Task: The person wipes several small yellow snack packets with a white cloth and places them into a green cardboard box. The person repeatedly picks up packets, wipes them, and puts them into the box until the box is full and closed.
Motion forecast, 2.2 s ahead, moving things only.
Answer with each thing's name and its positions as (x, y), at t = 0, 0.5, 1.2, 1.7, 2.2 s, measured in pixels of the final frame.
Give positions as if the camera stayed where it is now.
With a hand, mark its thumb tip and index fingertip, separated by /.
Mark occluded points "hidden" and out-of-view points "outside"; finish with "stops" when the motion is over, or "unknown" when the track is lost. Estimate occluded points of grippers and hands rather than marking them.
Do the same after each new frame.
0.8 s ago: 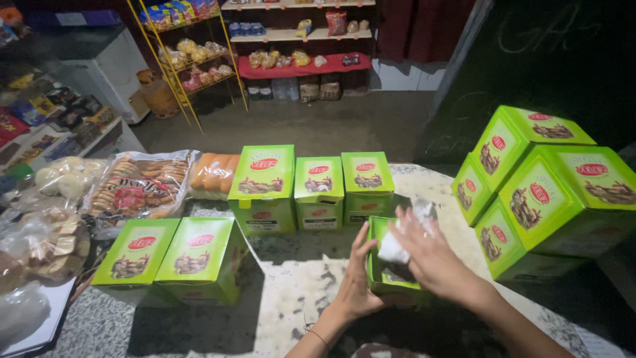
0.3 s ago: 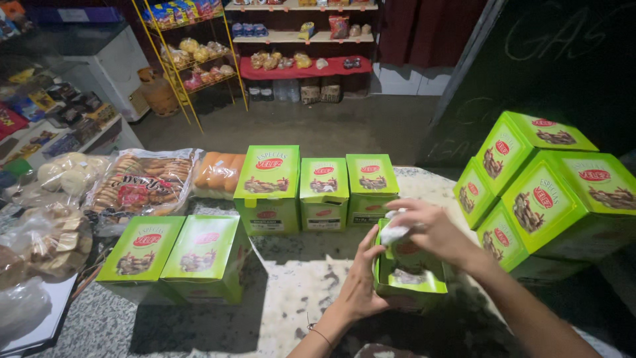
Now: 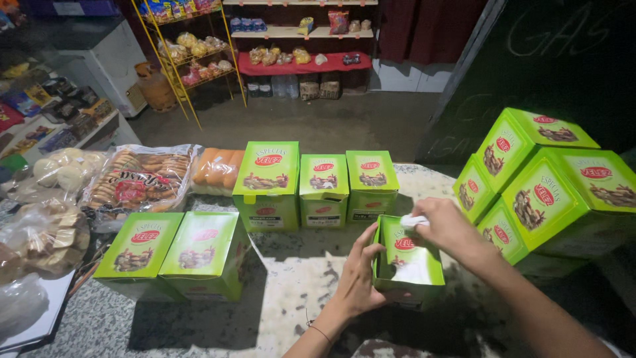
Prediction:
white cloth: (413, 222) (419, 218) (475, 243) (440, 315) (428, 315)
right hand: (416, 233)/(409, 230) (411, 232)/(413, 229) (465, 231)/(471, 229) (453, 325)/(450, 289) (428, 309)/(433, 276)

